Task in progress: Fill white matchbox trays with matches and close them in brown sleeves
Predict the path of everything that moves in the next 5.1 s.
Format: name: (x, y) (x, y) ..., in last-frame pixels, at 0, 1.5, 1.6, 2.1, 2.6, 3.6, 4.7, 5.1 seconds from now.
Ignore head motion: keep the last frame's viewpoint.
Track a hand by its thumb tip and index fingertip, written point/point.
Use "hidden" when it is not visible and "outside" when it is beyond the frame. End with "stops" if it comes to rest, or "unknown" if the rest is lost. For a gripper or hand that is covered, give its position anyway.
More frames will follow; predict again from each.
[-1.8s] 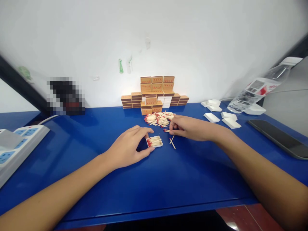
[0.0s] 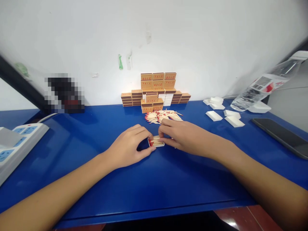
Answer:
red-tipped match: (174, 146) (174, 146) (174, 146) (174, 146) (173, 145) (156, 139) hidden hidden
right hand: (161, 140)/(164, 140) (162, 136)/(163, 139) (161, 136)/(163, 139) (161, 135)/(163, 139) (173, 136)/(174, 138) (158, 138)/(162, 141) (160, 142)/(167, 144) (161, 141)/(166, 145)

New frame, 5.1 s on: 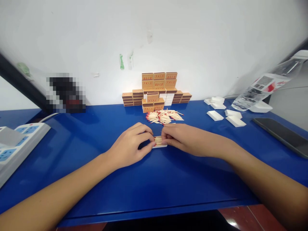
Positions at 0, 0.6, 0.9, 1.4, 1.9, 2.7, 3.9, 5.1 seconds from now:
red-tipped match: (173, 139) (173, 139) (173, 137) (173, 136) (160, 134) (158, 141) hidden hidden
left hand: (154, 143)/(155, 145) (155, 144)/(158, 145) (156, 143)/(159, 140) (157, 146)/(159, 140) (157, 148)/(155, 140) (157, 148)/(156, 141) (159, 151)/(156, 144) (159, 151)/(156, 144)
right hand: (163, 140)/(167, 145) (170, 130)/(174, 134) (176, 135)/(174, 136) (172, 133)/(176, 134) (165, 133)/(168, 136) (161, 144)/(166, 147) (159, 143)/(166, 143) (161, 142)/(165, 143)

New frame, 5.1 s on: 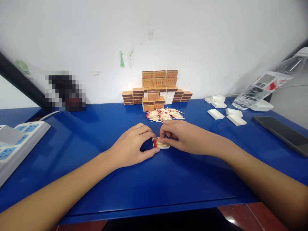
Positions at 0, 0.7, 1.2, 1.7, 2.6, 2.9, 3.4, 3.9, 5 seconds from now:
red-tipped match: (166, 128) (166, 128) (166, 128) (166, 128) (166, 128) (166, 128) (174, 134) (168, 124) hidden
left hand: (159, 149)/(157, 142) (159, 149)/(157, 142) (160, 149)/(157, 141) (160, 149)/(157, 141) (160, 149)/(157, 141) (157, 148)/(158, 139) (160, 151)/(163, 138) (161, 154)/(163, 145) (161, 150)/(163, 132)
right hand: (162, 140)/(165, 141) (161, 139)/(165, 141) (159, 142)/(160, 142) (160, 142)/(163, 142) (160, 140)/(166, 144) (164, 129)/(170, 133) (171, 128)/(175, 130) (168, 125)/(169, 127) (161, 145)/(165, 145)

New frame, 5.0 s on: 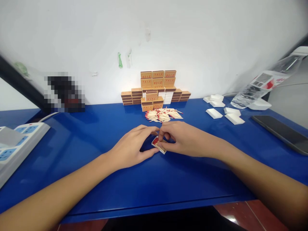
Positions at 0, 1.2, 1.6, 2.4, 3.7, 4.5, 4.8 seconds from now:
red-tipped match: hidden (162, 130) (162, 130) (157, 139) hidden hidden hidden
left hand: (159, 150)/(161, 132) (158, 150)/(162, 126) (158, 152)/(162, 131) (159, 147)/(159, 144) (153, 144)/(158, 138) (158, 151)/(158, 137) (157, 148)/(155, 139)
right hand: (159, 145)/(164, 145) (171, 125)/(173, 125) (163, 131)/(164, 130) (158, 144)/(165, 141) (158, 147)/(166, 142) (181, 87)/(182, 92) (181, 85)/(182, 87)

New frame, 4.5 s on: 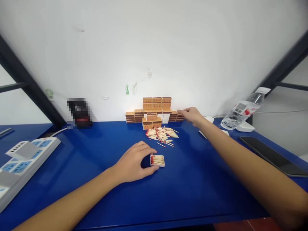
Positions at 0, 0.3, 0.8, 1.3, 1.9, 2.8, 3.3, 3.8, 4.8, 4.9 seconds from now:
white matchbox tray: (157, 161) (156, 158) (158, 157) (158, 155) (166, 142) (166, 140) (166, 139) (165, 138) stops
brown matchbox sleeve: (174, 112) (176, 112) (156, 138) (152, 140) (151, 141) (152, 141) (153, 141) (152, 140) stops
left hand: (158, 168)/(158, 155) (157, 165)/(156, 156) (153, 151)/(150, 133) (151, 147)/(150, 137) (150, 146)/(150, 138) (149, 144)/(149, 136) (150, 143)/(149, 136) (149, 144)/(148, 135) (150, 141)/(146, 133) (150, 142)/(146, 133)
right hand: (178, 110)/(179, 114) (178, 108)/(179, 109) (157, 141)/(166, 146) (159, 160)/(162, 152) (168, 147)/(169, 141) (170, 142)/(167, 135) (169, 141)/(167, 136) (166, 139)/(166, 135) (164, 139)/(164, 134) (163, 140)/(163, 134)

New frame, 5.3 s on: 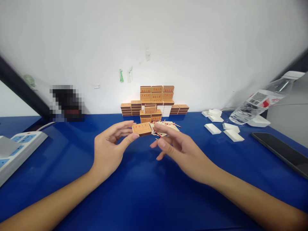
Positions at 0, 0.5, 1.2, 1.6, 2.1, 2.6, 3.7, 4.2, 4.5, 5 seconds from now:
brown matchbox sleeve: (142, 129) (144, 134) (121, 102) (125, 103) stops
white matchbox tray: (213, 129) (213, 129) (213, 129) (213, 129) (213, 129) (206, 125) (161, 152) (158, 155) stops
small bunch of matches: hidden hidden hidden hidden hidden hidden hidden (165, 138) (167, 139) (160, 150)
left hand: (140, 135)/(134, 123) (142, 140)/(139, 127) (122, 104)/(120, 100) (124, 104)/(123, 101) (137, 138)/(134, 141) (138, 142)/(138, 143) (151, 162)/(150, 140) (153, 161)/(154, 151) (152, 159)/(153, 150) (153, 159)/(153, 150)
right hand: (155, 143)/(150, 127) (153, 151)/(149, 130) (161, 143)/(157, 141) (164, 138)/(160, 138) (209, 119)/(214, 123) (202, 127)/(210, 127) (165, 157)/(161, 151) (169, 139)/(172, 139) (171, 137)/(174, 141) (164, 149)/(167, 150)

